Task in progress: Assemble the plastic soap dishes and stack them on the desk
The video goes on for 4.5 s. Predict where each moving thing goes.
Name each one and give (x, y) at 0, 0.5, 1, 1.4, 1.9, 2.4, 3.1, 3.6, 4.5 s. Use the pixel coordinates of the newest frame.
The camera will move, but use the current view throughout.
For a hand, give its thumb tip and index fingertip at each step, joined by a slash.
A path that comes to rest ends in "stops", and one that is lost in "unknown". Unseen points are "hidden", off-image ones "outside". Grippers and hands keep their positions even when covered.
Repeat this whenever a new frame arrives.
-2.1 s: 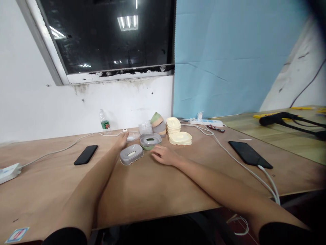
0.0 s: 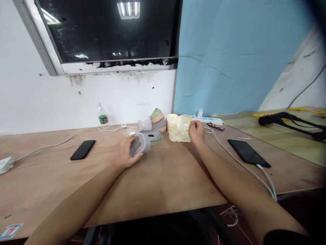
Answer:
gray plastic soap dish: (141, 144) (140, 144) (145, 135) (149, 129) (148, 136) stops
cream scalloped soap dish tray: (183, 125) (180, 133) (180, 133) (180, 133) (180, 133) (180, 133) (180, 133) (184, 133) (153, 138)
right hand: (191, 122)/(189, 124) (190, 125)/(191, 123) (144, 158)/(142, 154) (157, 139)/(149, 134) (152, 146)/(148, 146) (152, 151)/(151, 149) (152, 151)/(151, 149) (167, 132)/(169, 133) (154, 148)/(156, 148)

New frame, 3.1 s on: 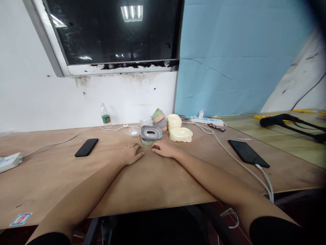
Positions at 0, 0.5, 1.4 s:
cream scalloped soap dish tray: (181, 133) (185, 132) (154, 137)
left hand: (144, 153)/(141, 147) (144, 153)/(142, 147) (143, 149)/(139, 138)
right hand: (153, 150)/(152, 149) (168, 132)/(170, 133) (155, 147)/(157, 147)

